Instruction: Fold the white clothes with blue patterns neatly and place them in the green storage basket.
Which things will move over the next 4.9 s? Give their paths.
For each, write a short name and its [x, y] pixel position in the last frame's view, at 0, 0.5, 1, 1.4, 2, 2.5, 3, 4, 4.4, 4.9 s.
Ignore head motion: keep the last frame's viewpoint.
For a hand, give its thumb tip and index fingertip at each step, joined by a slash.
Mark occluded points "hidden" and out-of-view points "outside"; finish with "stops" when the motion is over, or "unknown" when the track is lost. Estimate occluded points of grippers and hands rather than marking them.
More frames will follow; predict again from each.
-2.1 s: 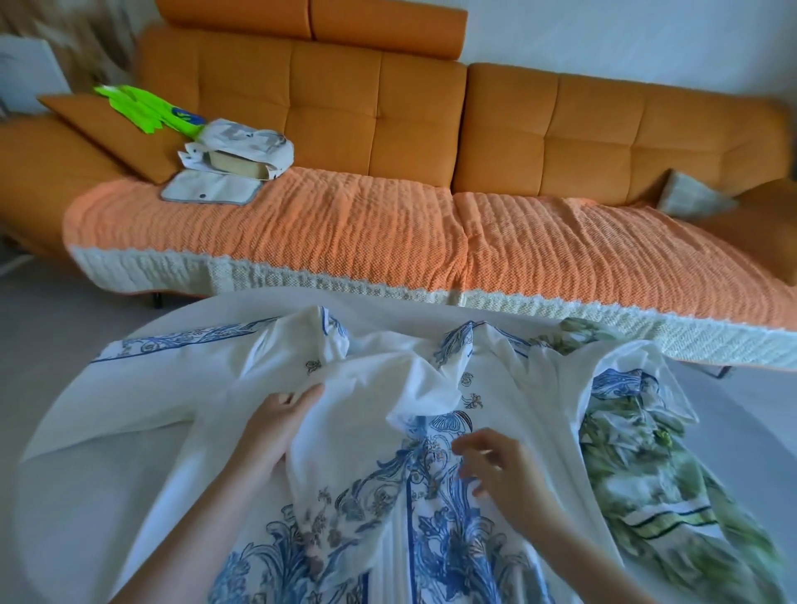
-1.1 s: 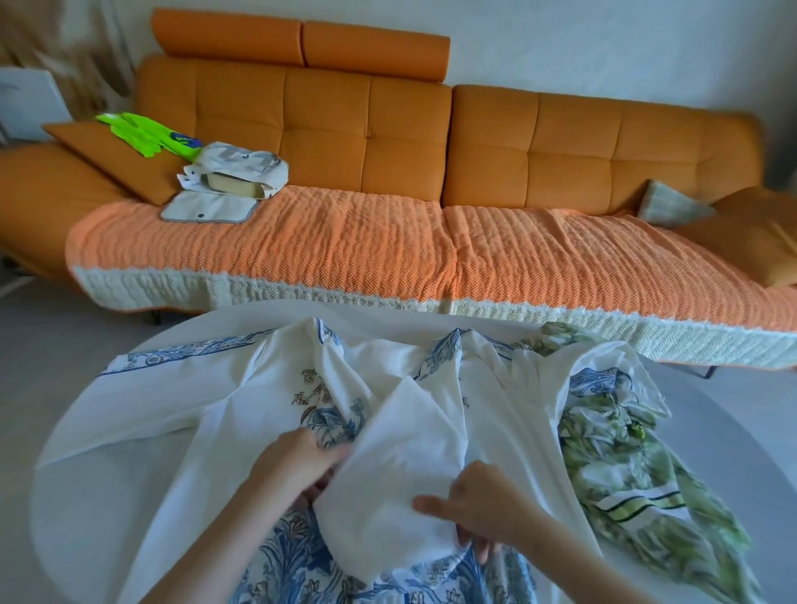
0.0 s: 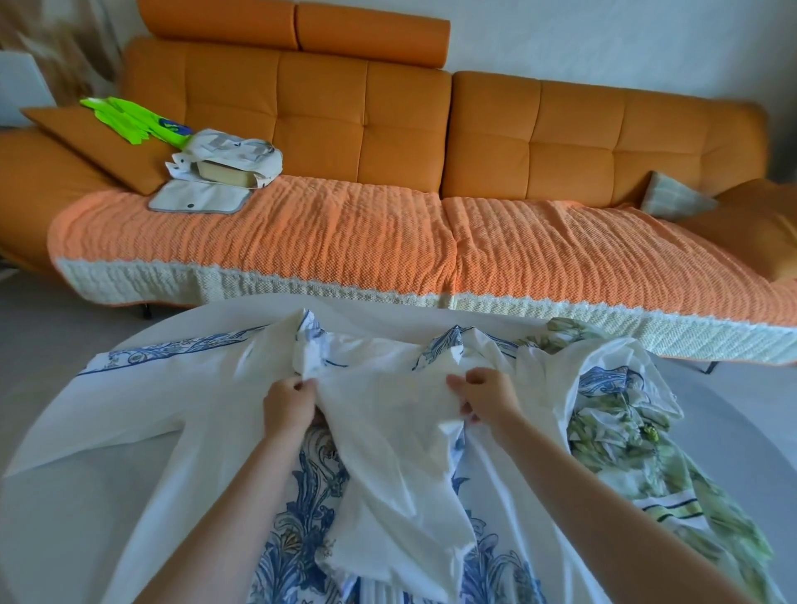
white hooded jacket with blue patterns: [374, 473] [372, 454] [375, 449] [376, 472] [371, 480] [375, 479] [379, 478] [373, 459] [374, 448] [374, 435]
left hand: [311, 384]/[313, 400] [310, 335]/[300, 360] [318, 340]/[312, 339] [368, 444]/[363, 440] [363, 448]/[371, 439] [382, 470]/[373, 450] [343, 449]/[336, 437] [303, 392]/[299, 387] [320, 324]/[304, 310] [374, 374]/[381, 351]
right hand: [452, 384]/[466, 396] [428, 346]/[440, 363] [459, 352]/[457, 338] [408, 435]/[415, 445] [415, 444]/[417, 465] [425, 499]/[418, 485] [438, 470]/[437, 471] [449, 383]/[454, 376] [443, 334]/[451, 317] [394, 402]/[400, 356]

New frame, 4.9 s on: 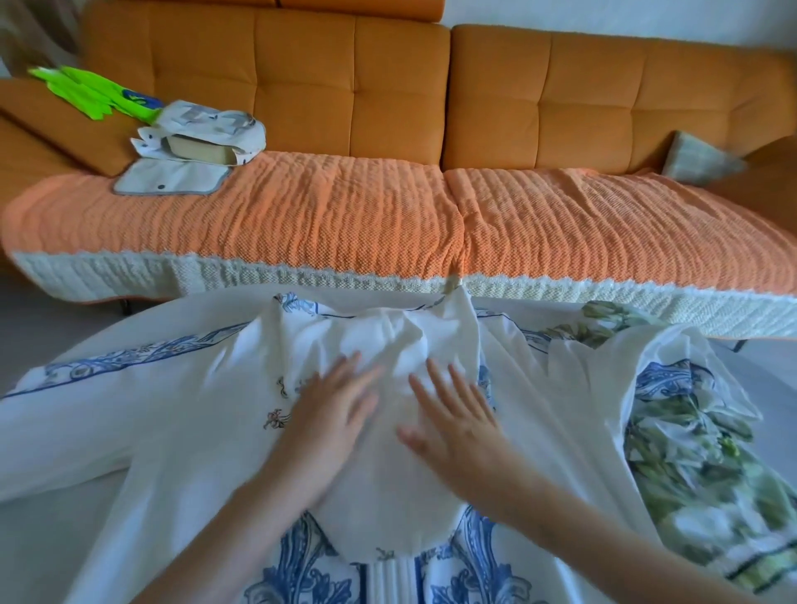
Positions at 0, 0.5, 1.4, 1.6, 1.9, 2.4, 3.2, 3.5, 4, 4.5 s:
white hooded jacket with blue patterns: [380, 467] [388, 490] [393, 519] [398, 492] [407, 480] [406, 496] [392, 496] [391, 501] [387, 487] [403, 487]
left hand: [376, 385]/[384, 353] [391, 498]/[395, 440] outside/[454, 490] [460, 546]/[455, 512] [465, 545]/[463, 501] [457, 543]/[452, 499] [334, 434]/[332, 398] [316, 453]/[326, 408] [325, 415]/[317, 372] [462, 393]/[473, 382]
right hand: [405, 427]/[409, 360] [391, 522]/[398, 433] [714, 396]/[697, 385] [723, 362]/[707, 377] [662, 314]/[674, 353] [649, 277]/[637, 280] [504, 430]/[491, 390] [541, 470]/[511, 388] [533, 364]/[531, 332] [569, 340]/[563, 335]

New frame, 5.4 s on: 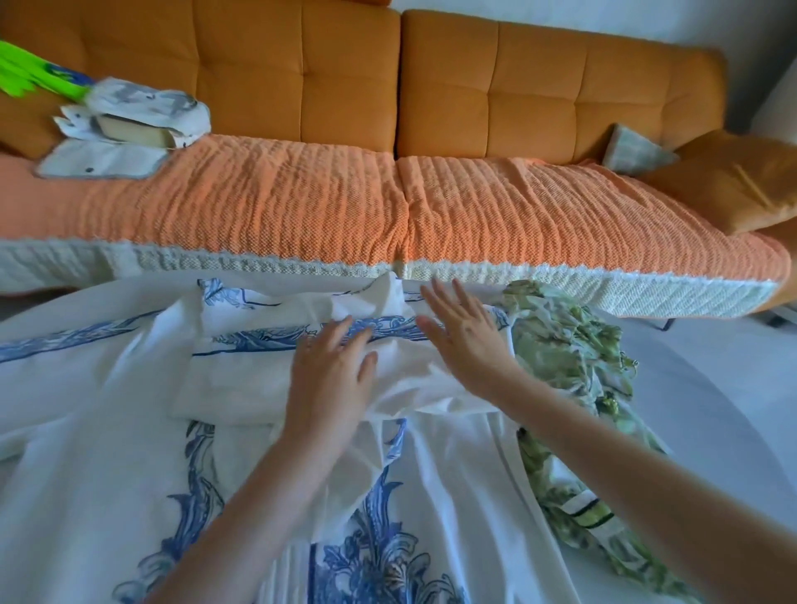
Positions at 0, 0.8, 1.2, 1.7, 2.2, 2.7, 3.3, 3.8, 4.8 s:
white hooded jacket with blue patterns: [336, 455] [280, 468] [258, 487] [258, 476] [258, 475] [300, 454] [290, 460] [303, 456] [307, 455]
left hand: [372, 341]/[368, 320] outside outside outside [14, 331]/[15, 297] [230, 444]/[251, 410] [202, 417]/[228, 393] [178, 370]/[193, 342] [143, 374]/[136, 360]
right hand: [421, 318]/[423, 278] [133, 424]/[172, 359] outside outside/[3, 442] [128, 328]/[154, 307] [370, 318]/[379, 339] [329, 374]/[342, 327] [313, 386]/[341, 349] [323, 382]/[349, 343]

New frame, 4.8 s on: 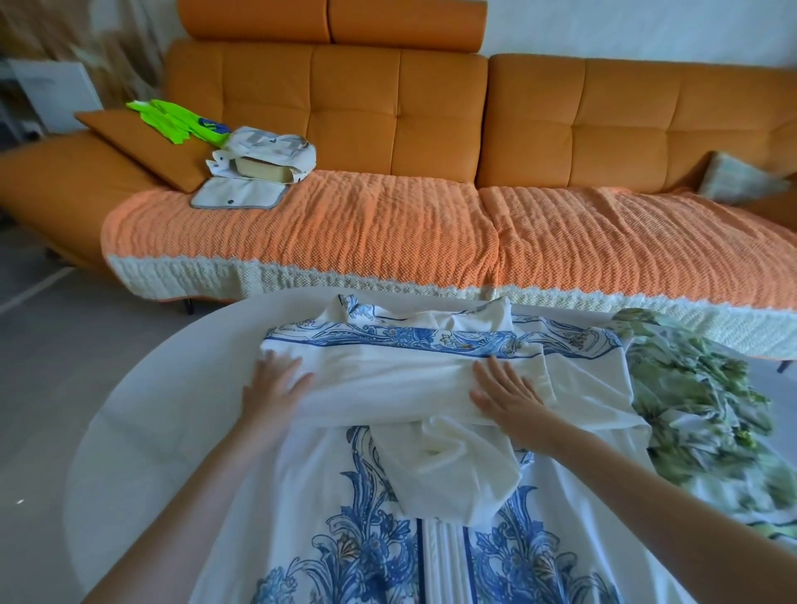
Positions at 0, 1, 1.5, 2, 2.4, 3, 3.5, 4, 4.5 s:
white hooded jacket with blue patterns: [442, 455] [430, 464] [445, 454] [491, 454] [489, 453] [493, 454] [492, 510] [507, 540] [512, 564]
left hand: [312, 370]/[298, 359] [239, 375]/[249, 396] [294, 329]/[296, 326] [433, 341]/[435, 317] [408, 329]/[405, 305] [430, 334]/[423, 305] [375, 533]/[341, 515] outside outside
right hand: [467, 389]/[474, 359] [245, 432]/[270, 404] [276, 423]/[268, 409] [425, 429]/[434, 386] [426, 434]/[415, 378] [433, 441]/[424, 406] [438, 466]/[441, 414] [351, 574]/[399, 502] [468, 595]/[427, 528]

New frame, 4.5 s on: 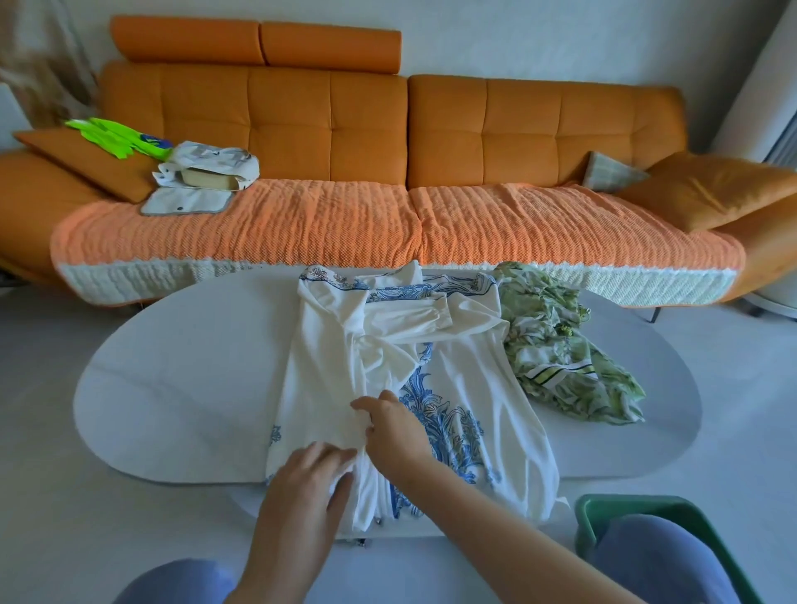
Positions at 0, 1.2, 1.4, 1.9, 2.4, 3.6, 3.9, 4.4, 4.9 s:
white hooded jacket with blue patterns: [398, 392] [404, 387] [405, 381] [397, 376] [378, 382] [374, 387] [373, 393] stops
left hand: [355, 475]/[364, 457] [461, 339]/[452, 315] [477, 352]/[467, 327] [444, 316]/[438, 308] [392, 308]/[404, 294] [430, 421]/[444, 409] [367, 452]/[391, 441] [389, 442]/[415, 426] [388, 375]/[390, 365]
right hand: [377, 423]/[351, 393] [502, 313]/[507, 323] [487, 300]/[499, 320] [463, 278]/[457, 274] [397, 322]/[389, 329] [461, 465]/[462, 447] [398, 499]/[407, 473] [435, 489]/[417, 434] [391, 413]/[398, 373]

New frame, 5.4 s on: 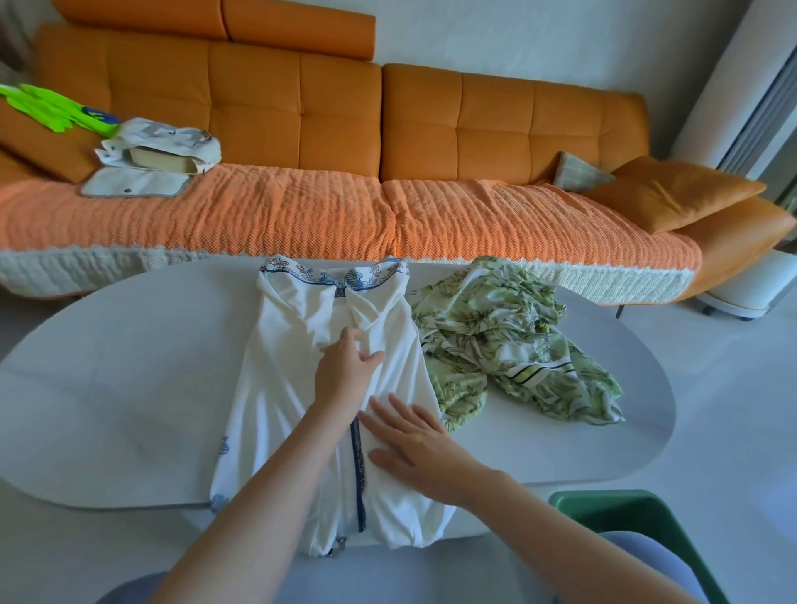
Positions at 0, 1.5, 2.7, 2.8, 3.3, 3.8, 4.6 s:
white hooded jacket with blue patterns: [336, 392] [331, 399] [335, 346] [336, 350] [333, 379] stops
left hand: [380, 350]/[364, 340] [234, 511]/[292, 481] [268, 378]/[261, 381] [263, 383]/[260, 380] [289, 427]/[294, 371] [276, 489]/[281, 418] [198, 470]/[259, 421]
right hand: [371, 452]/[359, 406] [425, 492]/[404, 474] [409, 371]/[412, 378] [420, 362]/[421, 376] [388, 398]/[387, 348] [412, 469]/[392, 402] [446, 418]/[424, 404]

